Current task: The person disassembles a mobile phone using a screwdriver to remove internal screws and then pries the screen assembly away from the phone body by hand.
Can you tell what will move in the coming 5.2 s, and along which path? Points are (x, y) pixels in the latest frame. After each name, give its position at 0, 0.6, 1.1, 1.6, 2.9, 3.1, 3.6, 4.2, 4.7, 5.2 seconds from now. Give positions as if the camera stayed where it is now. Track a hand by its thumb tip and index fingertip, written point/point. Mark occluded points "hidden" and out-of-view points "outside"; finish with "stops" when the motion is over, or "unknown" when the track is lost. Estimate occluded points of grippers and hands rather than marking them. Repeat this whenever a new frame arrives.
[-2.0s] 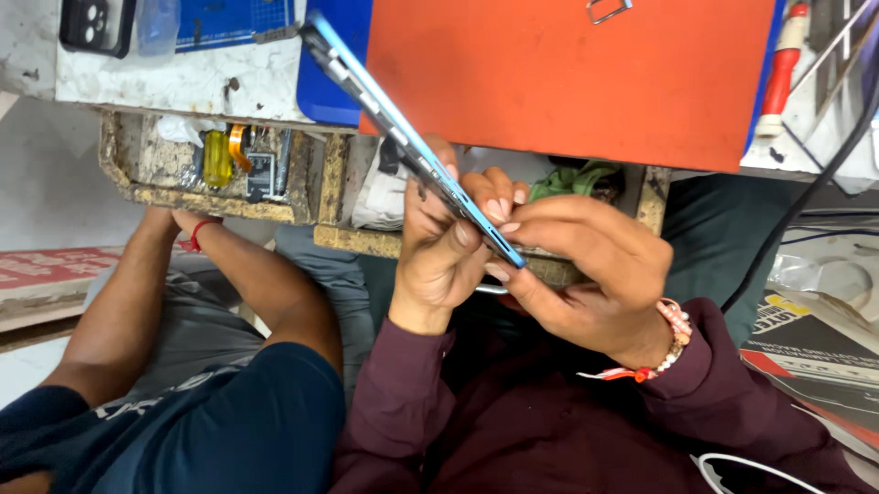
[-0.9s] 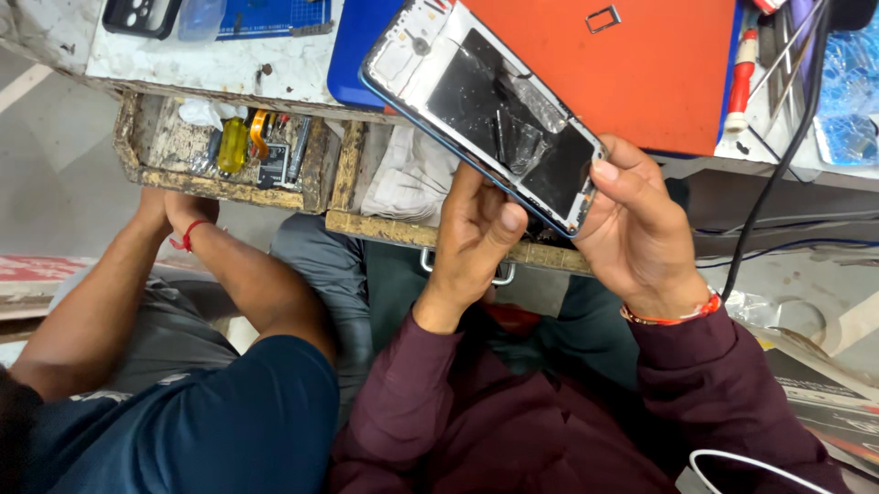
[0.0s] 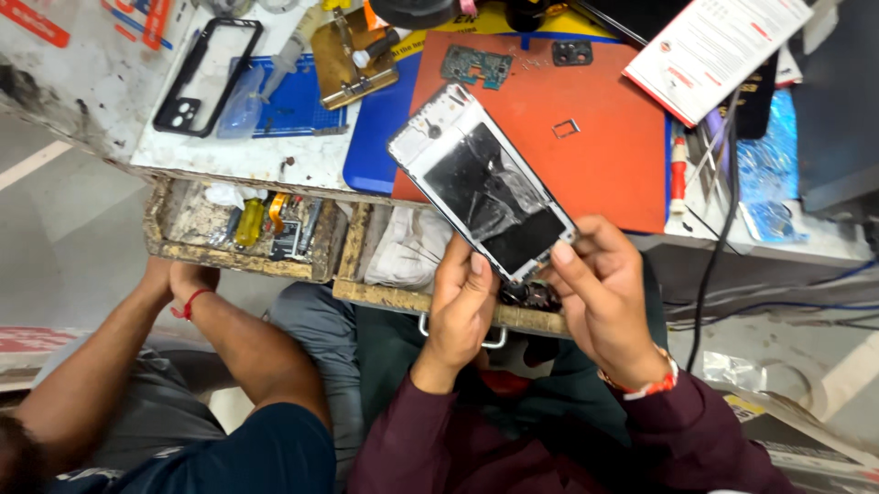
partly disassembled smartphone with blue frame: (482, 181) (474, 229) (454, 230) (464, 226) (454, 227) (452, 230) (451, 231) (457, 230) (452, 229) (443, 223)
left hand: (479, 253)/(499, 207) (507, 280)/(466, 186) (517, 264)/(456, 197) (534, 264)/(462, 197) (528, 264)/(444, 195) (529, 265)/(442, 195) (536, 271)/(447, 197) (537, 269)/(446, 196) (518, 262)/(436, 199) (516, 261)/(437, 198)
right hand: (563, 252)/(560, 234) (554, 270)/(568, 260) (549, 272)/(545, 250) (554, 292)/(538, 232) (565, 304)/(547, 253) (569, 300)/(546, 255) (553, 298)/(543, 252) (562, 302)/(545, 251) (568, 293)/(540, 256) (573, 292)/(537, 250)

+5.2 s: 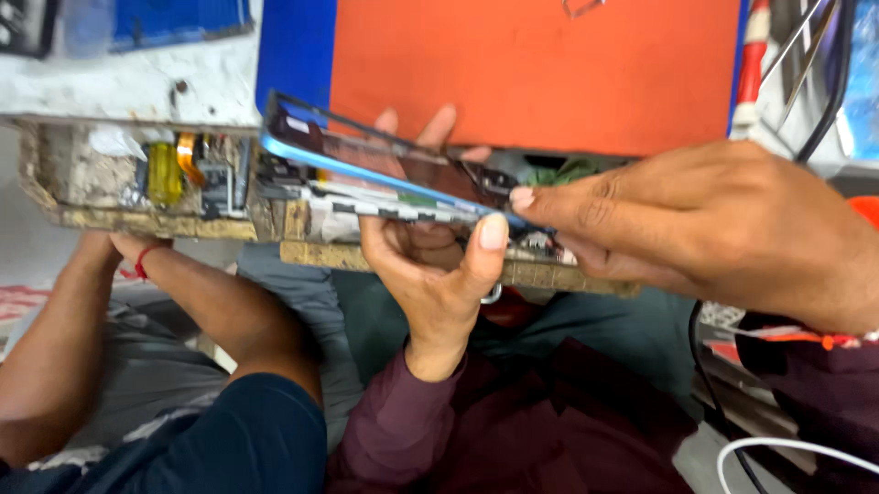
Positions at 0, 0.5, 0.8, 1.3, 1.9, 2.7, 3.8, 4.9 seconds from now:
partly disassembled smartphone with blue frame: (394, 172) (389, 171) (385, 171) (380, 170) (381, 172) (396, 240) (388, 246) (432, 259)
left hand: (499, 227)/(386, 130) (483, 223)/(389, 127) (477, 223)/(387, 126) (467, 221)/(391, 127) (477, 222)/(386, 131) (501, 271)/(380, 155) (449, 348)/(408, 165) (506, 342)/(461, 154)
right hand: (581, 255)/(532, 203) (573, 253)/(519, 201) (572, 244)/(518, 202) (580, 241)/(521, 197) (574, 239)/(532, 193) (572, 264)/(563, 202) (563, 314)/(578, 268) (545, 305)/(543, 274)

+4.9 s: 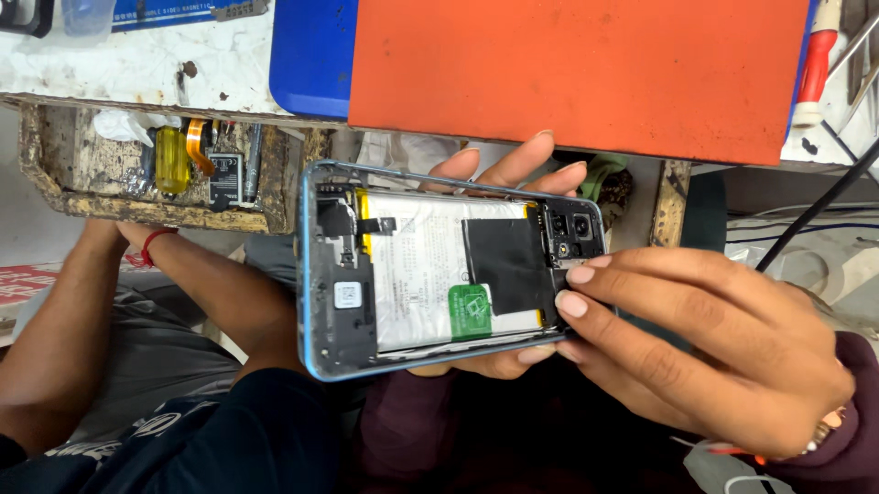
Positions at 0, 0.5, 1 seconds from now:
partly disassembled smartphone with blue frame: (446, 270) (456, 239) (462, 218)
left hand: (525, 367)/(482, 156) (563, 323)/(477, 133) (579, 304)/(478, 128)
right hand: (565, 321)/(567, 293) (573, 313)/(570, 274) (600, 274)/(595, 256)

